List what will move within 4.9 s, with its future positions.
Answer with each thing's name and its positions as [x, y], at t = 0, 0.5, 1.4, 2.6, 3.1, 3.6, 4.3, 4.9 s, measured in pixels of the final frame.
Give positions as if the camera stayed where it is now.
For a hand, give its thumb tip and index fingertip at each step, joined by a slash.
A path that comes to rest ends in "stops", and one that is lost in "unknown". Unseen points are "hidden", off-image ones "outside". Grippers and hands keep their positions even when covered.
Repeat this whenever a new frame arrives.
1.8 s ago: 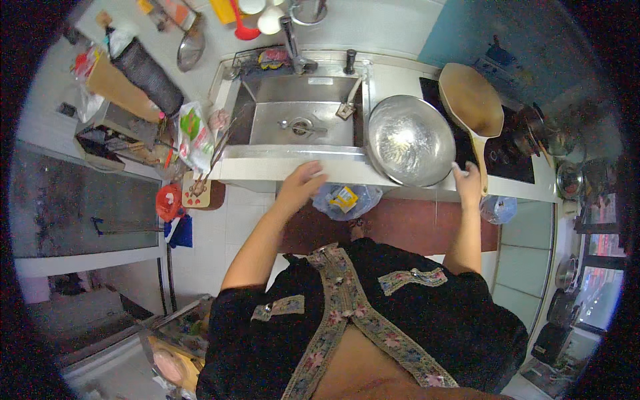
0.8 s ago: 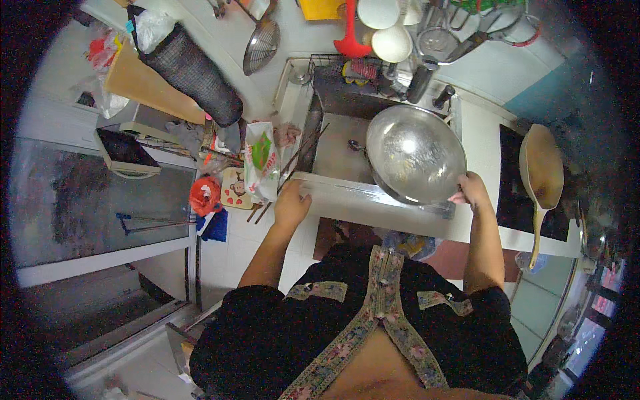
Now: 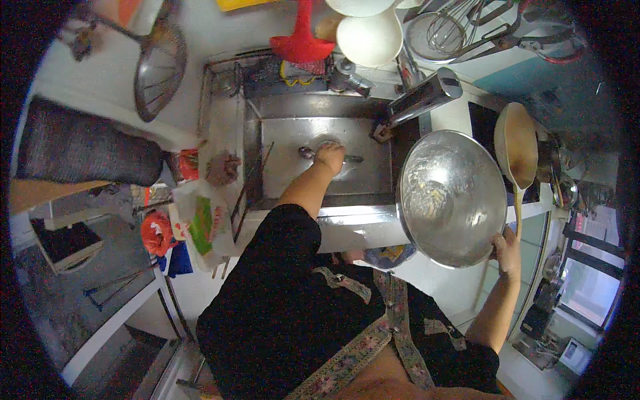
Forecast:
large steel mixing bowl: [453, 198] [442, 191] [360, 149] [354, 158] [354, 158] [354, 158] hidden hidden
metal spoon: [330, 156] [335, 164] [284, 164] hidden hidden hidden hidden hidden
white and green flour bag: [203, 226] [203, 226] [203, 226] [203, 226] [185, 329] outside outside outside
left hand: [338, 155]/[339, 152] [336, 162]/[334, 160] [310, 178]/[304, 166] [235, 271]/[211, 285] [174, 375]/[190, 373] outside outside outside
right hand: [497, 232]/[495, 225] [491, 222]/[491, 213] [401, 168]/[398, 171] [389, 142]/[394, 124] [335, 180]/[329, 166] [284, 278]/[269, 269] outside outside

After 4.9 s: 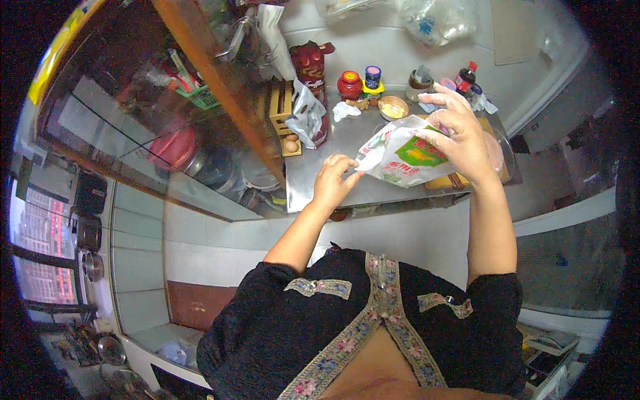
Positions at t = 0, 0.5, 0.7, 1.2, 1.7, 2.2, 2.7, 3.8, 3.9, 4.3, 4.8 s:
white and green flour bag: [408, 153] [382, 121] [371, 117] [335, 113] [330, 108] [328, 108] [341, 93] hidden hidden hidden hidden
crumpled grey-white plastic packet: [306, 115] [306, 115] [306, 115] [306, 115] [305, 110] [310, 114] [325, 70] hidden hidden hidden hidden
left hand: [363, 175]/[356, 165] [325, 188]/[326, 182] [316, 179]/[313, 166] [306, 174]/[302, 160] [324, 138]/[293, 125] [318, 128]/[313, 122] [318, 76]/[315, 75] unknown
right hand: [426, 134]/[430, 127] [400, 87]/[405, 78] [383, 89]/[392, 83] [325, 75]/[340, 81] [344, 124]/[342, 120] [332, 135]/[328, 124] [371, 104]/[381, 85] [397, 84]/[399, 74] [396, 84]/[397, 75] [422, 103]/[422, 94] [466, 256]/[470, 253]

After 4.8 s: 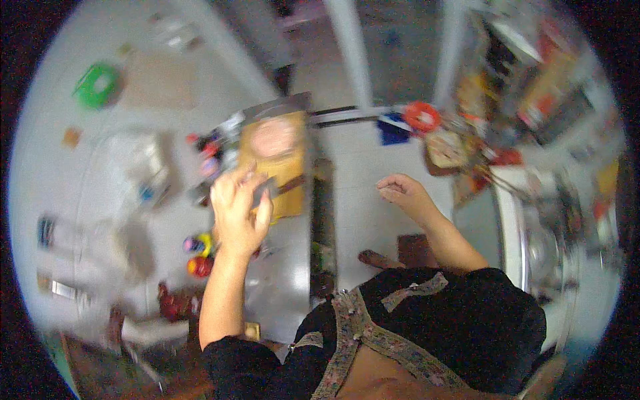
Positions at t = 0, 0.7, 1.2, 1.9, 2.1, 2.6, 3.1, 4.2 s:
left hand: [265, 194]/[262, 178] [502, 202]/[508, 198] [536, 200]/[538, 197] [564, 250]/[554, 257] [562, 251]/[550, 261] [559, 244]/[556, 256] [543, 253]/[542, 251] [539, 253]/[532, 255]
right hand: [384, 193]/[381, 188] [553, 251]/[550, 251] [566, 239]/[563, 238] [560, 257]/[555, 249] [558, 256]/[551, 254] [556, 245]/[551, 255] [549, 252]/[544, 252] [533, 250]/[529, 251]

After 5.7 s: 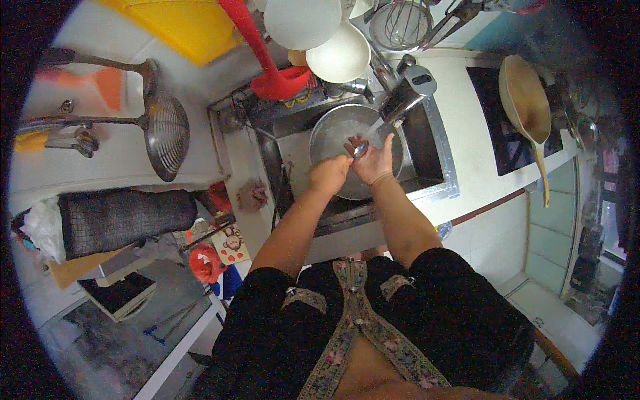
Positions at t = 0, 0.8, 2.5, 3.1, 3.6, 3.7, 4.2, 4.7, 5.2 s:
pair of long dark chopsticks: [281, 195] [281, 195] [281, 195] [281, 195] [281, 195] [281, 195] [281, 195] [281, 195] [298, 201]
red and white striped sponge: hidden hidden hidden hidden hidden hidden [377, 148] [363, 161] [378, 164]
left hand: [351, 162]/[344, 165] [348, 156]/[342, 162] [361, 128]/[367, 140] [309, 91]/[304, 83] [297, 79]/[295, 67] [301, 97]/[300, 86] [371, 152]/[372, 140] [306, 198]/[294, 184] [310, 195]/[311, 187]
right hand: [397, 134]/[359, 133] [390, 134]/[355, 134] [362, 143]/[360, 141] [357, 137]/[351, 136] [363, 135]/[355, 133] [363, 132]/[354, 132] [380, 127]/[358, 123] [374, 141]/[358, 148] [388, 145]/[376, 146]

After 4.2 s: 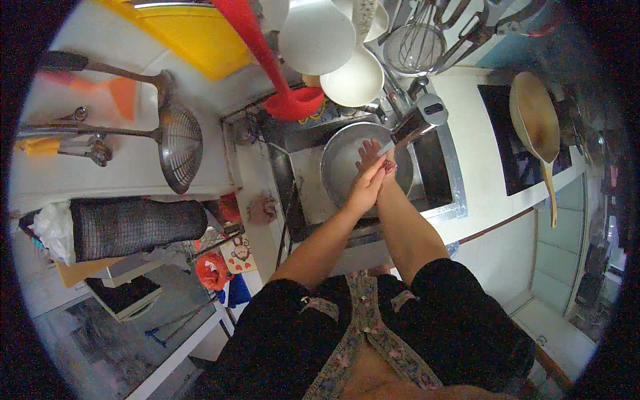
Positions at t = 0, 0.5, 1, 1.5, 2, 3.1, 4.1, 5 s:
pair of long dark chopsticks: [285, 220] [285, 220] [308, 222] [326, 190] [325, 189] [323, 171] stops
red and white striped sponge: [388, 167] [374, 179] [388, 182] [381, 172] [351, 193] [371, 166] [372, 152] [381, 154]
left hand: [381, 171]/[383, 158] [316, 215]/[305, 201] [320, 212]/[321, 203] [354, 188]/[352, 179] [350, 212]/[349, 200] [374, 168]/[372, 168] [365, 155]/[369, 157] [387, 178]/[389, 166]
right hand: [391, 146]/[370, 141] [386, 159]/[369, 165] [399, 164]/[387, 164] [382, 164]/[379, 164] [354, 194]/[351, 191] [393, 143]/[371, 144] [393, 150]/[371, 141] [397, 150]/[377, 144]

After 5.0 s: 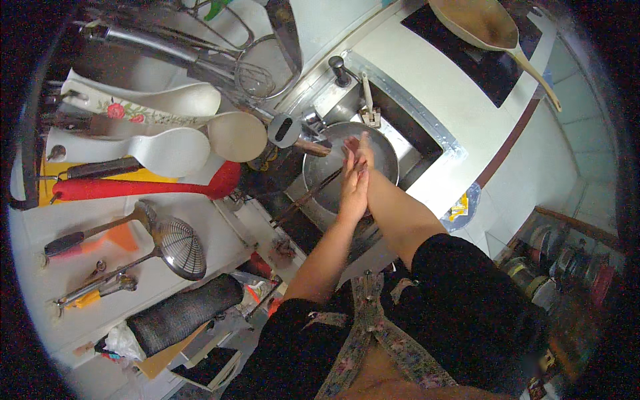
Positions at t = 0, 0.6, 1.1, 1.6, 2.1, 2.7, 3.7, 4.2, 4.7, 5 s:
red and white striped sponge: [353, 148] [350, 170] [342, 164] [380, 176] [356, 156] [344, 164] [352, 167] [347, 164] [349, 172] [361, 154]
left hand: [365, 170]/[363, 156] [344, 156]/[346, 158] [339, 158]/[348, 158] [380, 176]/[384, 172] [357, 154]/[359, 158] [339, 153]/[342, 153] [349, 166]/[354, 161] [335, 163]/[346, 156] [340, 162]/[345, 159] [320, 153]/[344, 142]
right hand: [369, 133]/[349, 138] [354, 162]/[351, 163] [348, 179]/[345, 175] [354, 189]/[351, 183] [355, 181]/[352, 179] [351, 159]/[339, 161] [359, 137]/[349, 142] [348, 167]/[349, 147] [349, 154]/[344, 160] [357, 157]/[354, 151]

